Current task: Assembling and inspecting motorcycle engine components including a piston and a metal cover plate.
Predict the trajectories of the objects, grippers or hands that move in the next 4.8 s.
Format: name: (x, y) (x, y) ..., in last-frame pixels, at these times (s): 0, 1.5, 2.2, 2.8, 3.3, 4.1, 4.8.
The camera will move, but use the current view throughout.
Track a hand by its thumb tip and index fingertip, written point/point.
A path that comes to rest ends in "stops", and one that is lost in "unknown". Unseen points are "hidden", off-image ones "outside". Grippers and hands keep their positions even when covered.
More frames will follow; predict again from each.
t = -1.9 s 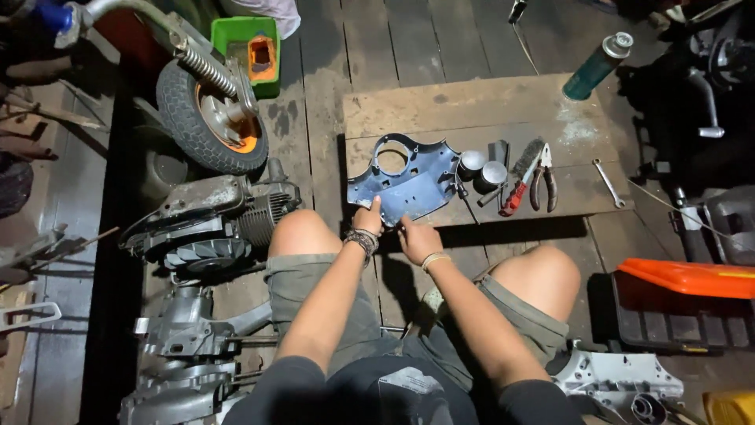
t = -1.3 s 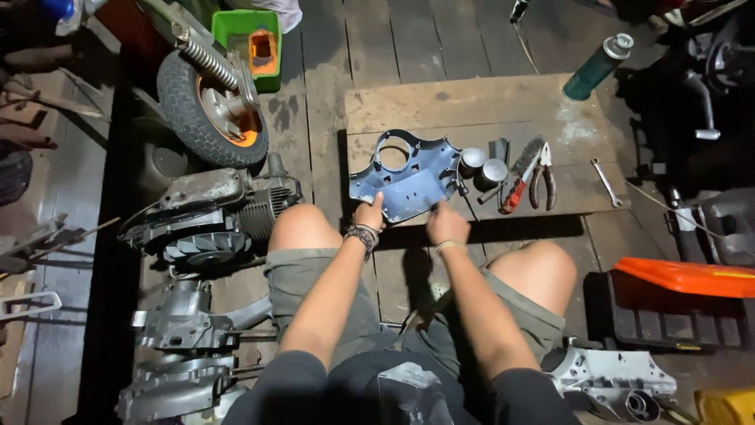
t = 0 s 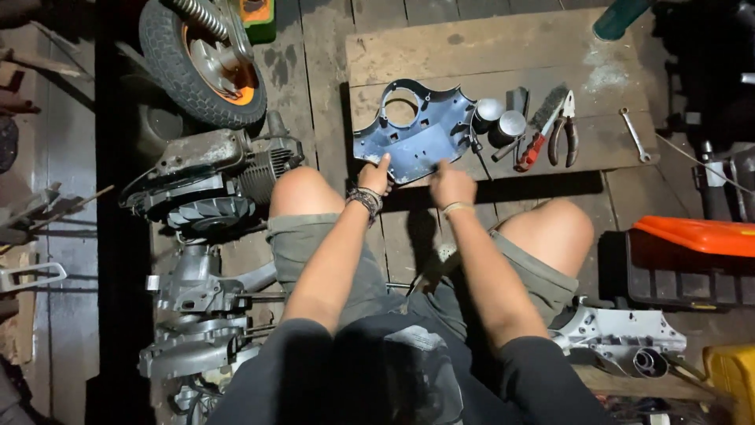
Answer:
small thin metal scraper tool: hidden hidden hidden (459, 156) (457, 158) (412, 178) (434, 170)
right hand: (436, 180)/(441, 170) (460, 168)/(465, 161) (425, 183)/(427, 177) (455, 165)/(462, 158) (457, 166)/(463, 160) (418, 184)/(419, 177) (435, 179)/(439, 171)

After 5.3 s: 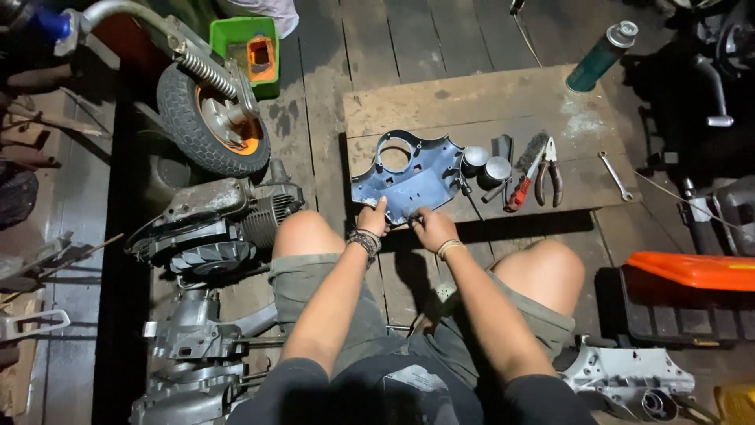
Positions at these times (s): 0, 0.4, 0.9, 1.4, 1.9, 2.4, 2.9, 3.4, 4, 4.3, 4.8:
blue plastic handlebar cover: (407, 183) (407, 184) (407, 183) (406, 182) (405, 179) (405, 177) (406, 178) (406, 180) (393, 176) (397, 166) (398, 167)
small thin metal scraper tool: (413, 220) (416, 219) (409, 220) (417, 215) (438, 203) (442, 204) (432, 213) (436, 207) (433, 206) stops
left hand: (385, 199)/(384, 220) (386, 199)/(387, 223) (385, 198)/(385, 221) (386, 196)/(386, 219) (385, 196)/(385, 217) (384, 194)/(385, 215) (387, 196)/(386, 214) (383, 196)/(388, 219) (369, 185)/(354, 192) (392, 190)/(360, 178) (377, 199)/(358, 179)
right hand: (415, 225)/(417, 217) (417, 226)/(417, 218) (409, 227)/(409, 218) (415, 219)/(419, 212) (436, 211)/(444, 202) (444, 215)/(450, 210) (430, 222)/(437, 220) (438, 215)/(446, 207) (435, 211)/(441, 206) stops

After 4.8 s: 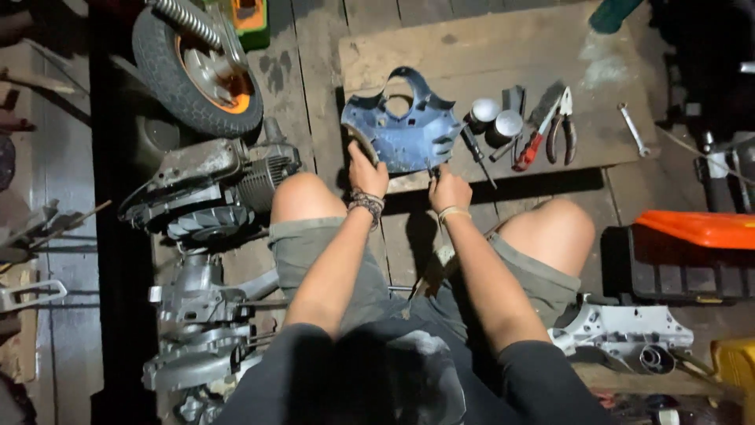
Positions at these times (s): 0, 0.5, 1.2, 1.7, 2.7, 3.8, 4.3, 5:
blue plastic handlebar cover: (400, 130) (395, 137) (397, 135) (399, 135) (393, 143) (390, 142) (392, 141) (383, 137)
left hand: (378, 166)/(357, 144) (377, 165)/(359, 161) (379, 171)/(360, 159) (380, 169)/(361, 159) (378, 168)/(347, 163) (400, 197)/(391, 168) (412, 183)/(400, 154) (408, 190)/(387, 153)

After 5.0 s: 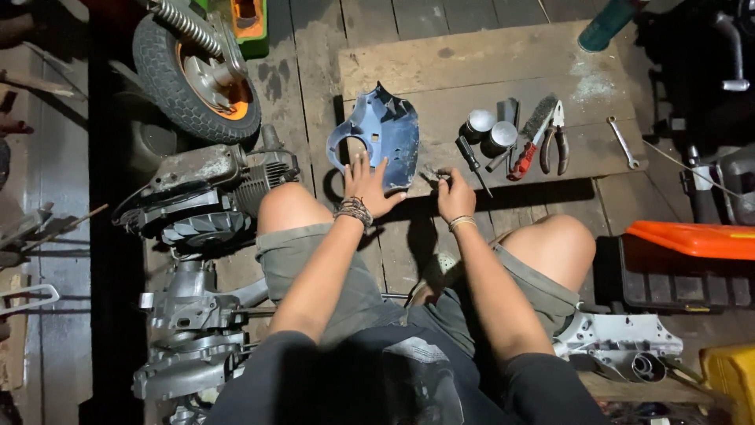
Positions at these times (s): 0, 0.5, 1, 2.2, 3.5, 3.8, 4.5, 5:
small thin metal scraper tool: (434, 178) (439, 174) (449, 172) (432, 179) (429, 172) (423, 177) (445, 157) (431, 168)
left hand: (405, 193)/(384, 157) (414, 196)/(395, 170) (417, 191)/(389, 155) (413, 195)/(384, 168) (415, 199)/(384, 167) (411, 201)/(386, 166) (406, 194)/(376, 162) (403, 200)/(376, 160)
right hand: (441, 182)/(441, 173) (442, 175)/(445, 170) (448, 170)/(455, 170) (437, 179)/(443, 178) (432, 173)/(437, 170) (423, 180)/(426, 178) (445, 160)/(445, 155) (431, 170)/(434, 166)

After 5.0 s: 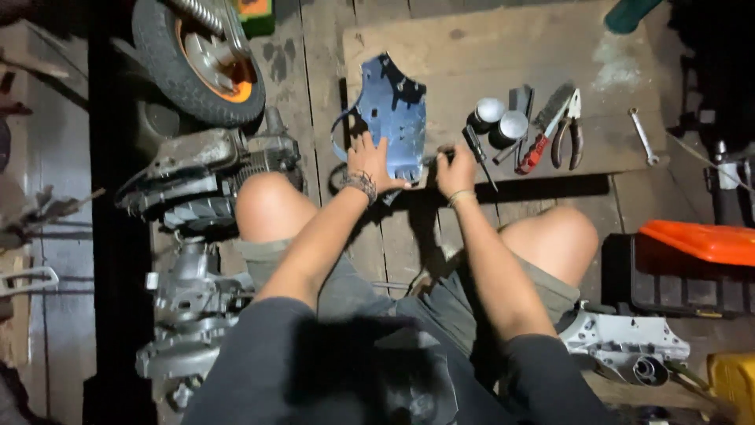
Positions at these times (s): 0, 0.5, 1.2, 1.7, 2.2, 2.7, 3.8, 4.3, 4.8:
small thin metal scraper tool: (439, 153) (425, 145) (453, 131) (450, 140) (426, 149) (439, 145) (437, 155) stops
right hand: (439, 155)/(442, 151) (424, 151)/(427, 147) (451, 141)/(454, 132) (452, 146)/(452, 139) (430, 153)/(428, 149) (446, 149)/(440, 144) (444, 156)/(445, 159) (438, 155)/(433, 155) (441, 155)/(436, 155)

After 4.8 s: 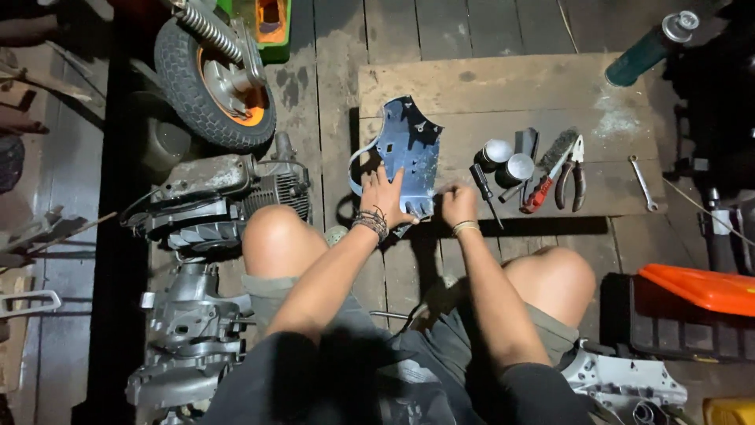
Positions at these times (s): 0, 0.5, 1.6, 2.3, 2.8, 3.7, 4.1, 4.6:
blue plastic handlebar cover: (402, 163) (406, 163) (418, 151) (408, 158) stops
small thin metal scraper tool: (441, 192) (452, 189) (473, 177) (446, 189) (447, 187) (438, 199) (448, 197) (450, 197)
left hand: (415, 221)/(399, 167) (416, 225)/(401, 170) (431, 214)/(415, 156) (426, 218)/(406, 165) (423, 222)/(408, 168) (425, 221)/(404, 176) stops
right hand: (449, 193)/(444, 192) (459, 192)/(451, 190) (486, 184)/(476, 178) (457, 188)/(447, 188) (452, 190)/(446, 189) (449, 200)/(444, 203) (455, 197)/(452, 197) (456, 200)/(453, 198)

